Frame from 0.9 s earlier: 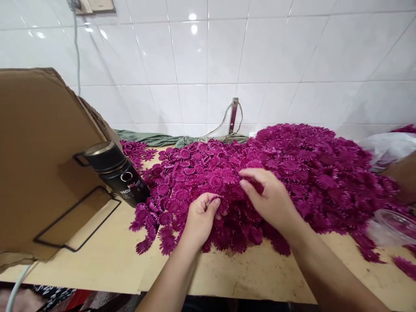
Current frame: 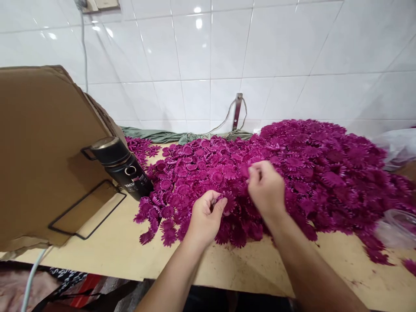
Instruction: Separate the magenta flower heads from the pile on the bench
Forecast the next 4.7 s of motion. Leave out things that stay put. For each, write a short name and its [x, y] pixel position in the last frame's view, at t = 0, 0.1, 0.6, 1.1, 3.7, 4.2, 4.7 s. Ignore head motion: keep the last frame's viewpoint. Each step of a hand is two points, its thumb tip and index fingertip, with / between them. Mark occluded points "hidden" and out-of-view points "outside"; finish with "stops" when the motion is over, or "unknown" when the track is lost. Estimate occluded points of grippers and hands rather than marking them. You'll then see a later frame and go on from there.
stack of magenta flower heads: [219, 201] [221, 201] [224, 192] [213, 193] [223, 207] [229, 210] [227, 207]
magenta flower head: [249, 167] [258, 165] hidden hidden hidden hidden hidden
left hand: [230, 197]/[224, 205] [227, 195]/[220, 206] [231, 190]/[225, 202] [217, 187]/[208, 201] [231, 205]/[223, 214] [235, 211]/[227, 220] unknown
right hand: [251, 171]/[247, 173] [260, 164]/[255, 161] [229, 194]/[227, 196] [240, 170]/[238, 165] unknown

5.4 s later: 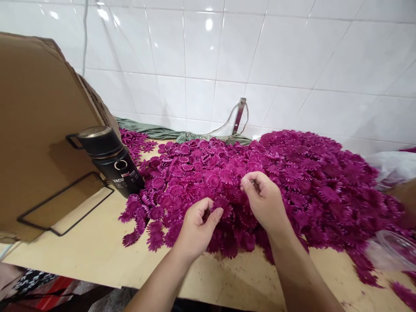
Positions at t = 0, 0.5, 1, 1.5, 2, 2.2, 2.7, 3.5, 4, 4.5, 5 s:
stack of magenta flower heads: [218, 209] [213, 205] [208, 202] [206, 202] [210, 201] [210, 196] [194, 198] [207, 200] [213, 194] [208, 199] [208, 203]
left hand: [223, 205]/[212, 217] [213, 202]/[209, 216] [210, 192]/[202, 206] [210, 196]/[203, 210] [210, 192]/[201, 210] [212, 192]/[202, 208] [201, 196]/[197, 205] [210, 192]/[212, 201] [213, 204]/[214, 190] [213, 201]/[208, 208] [210, 197]/[198, 212]
right hand: [239, 183]/[237, 188] [230, 182]/[230, 187] [210, 199]/[209, 197] [248, 167]/[248, 165] [208, 203]/[207, 198] [212, 196]/[209, 196] [229, 170]/[227, 171] [212, 199]/[208, 198] [241, 184]/[238, 187] [213, 196]/[214, 185] [207, 202]/[209, 206]

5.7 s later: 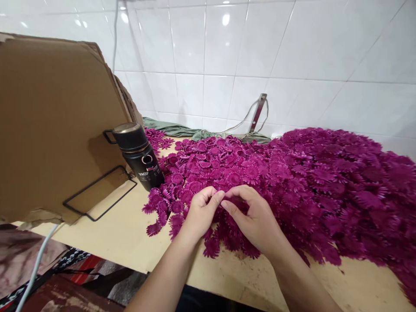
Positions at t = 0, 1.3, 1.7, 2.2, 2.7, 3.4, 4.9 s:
stack of magenta flower heads: [224, 199] [225, 194] [222, 200] [229, 201] [248, 202] hidden hidden
magenta flower head: hidden hidden hidden hidden [292, 185] [331, 201] hidden
left hand: [226, 190]/[213, 206] [227, 196]/[212, 211] [224, 198]/[223, 202] [234, 192]/[221, 207] [250, 196]/[238, 210] [295, 182]/[303, 183] [318, 232]/[327, 227]
right hand: [225, 201]/[226, 201] [237, 192]/[238, 195] [257, 181]/[256, 170] [231, 206]/[231, 199] [290, 184]/[293, 187] [336, 207]/[324, 207] outside

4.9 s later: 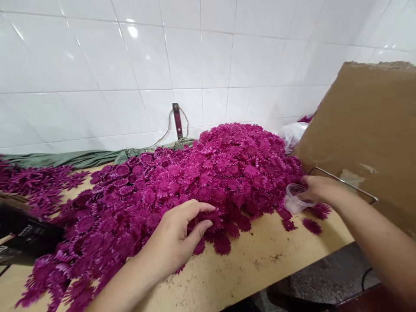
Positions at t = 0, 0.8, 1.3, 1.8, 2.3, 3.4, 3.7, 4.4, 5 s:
stack of magenta flower heads: [209, 217] [209, 212] [216, 205] [239, 205] [236, 202] [235, 203] [231, 203] [230, 197] [240, 194]
left hand: [207, 220]/[215, 211] [206, 219]/[213, 206] [208, 196]/[211, 201] [221, 178]/[226, 174] [231, 199]/[232, 202] [230, 199]/[231, 204] [227, 200]/[233, 205] [231, 198]/[221, 208] [235, 193]/[213, 211]
right hand: [290, 174]/[309, 182] [209, 209]/[219, 223] [214, 211]/[220, 220] [237, 199]/[243, 213] [237, 202]/[237, 212] [248, 192]/[237, 211] [236, 198]/[235, 207] [236, 203]/[232, 196] [248, 187]/[248, 192]

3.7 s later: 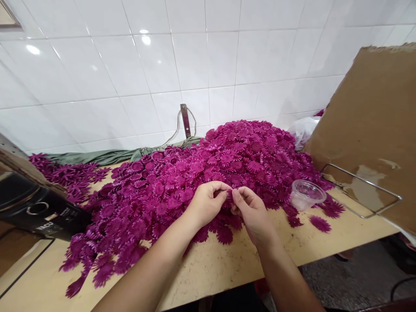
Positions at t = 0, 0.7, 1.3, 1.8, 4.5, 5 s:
stack of magenta flower heads: [230, 194] [229, 189] [240, 187] [242, 189] hidden hidden
stack of magenta flower heads: hidden hidden hidden hidden [124, 195] [140, 206]
left hand: [227, 192]/[233, 197] [230, 191]/[221, 199] [232, 184]/[213, 201] [206, 170]/[210, 167] [118, 195]/[122, 195] [135, 201]/[141, 200]
right hand: [233, 189]/[234, 199] [232, 193]/[232, 188] [247, 180]/[248, 185] [238, 192]/[241, 189] unknown

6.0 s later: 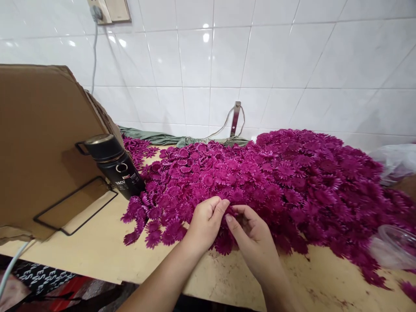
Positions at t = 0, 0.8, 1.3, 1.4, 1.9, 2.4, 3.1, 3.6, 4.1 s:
stack of magenta flower heads: [229, 211] [225, 213] [224, 204] [230, 203] [222, 207] [216, 204] [217, 208] [215, 199] [211, 205]
left hand: [229, 199]/[219, 216] [229, 211]/[229, 215] [229, 195]/[219, 212] [234, 201]/[224, 214] [224, 200]/[217, 215] [220, 203]/[220, 207] [224, 204]/[214, 217] [214, 194]/[203, 209] [212, 202]/[208, 215]
right hand: [228, 214]/[225, 212] [272, 164]/[274, 155] [227, 205]/[225, 205] [235, 198]/[233, 203] [224, 210]/[224, 210] [260, 164]/[262, 155] [246, 177]/[244, 182] [217, 197]/[215, 193] [236, 176]/[233, 178]

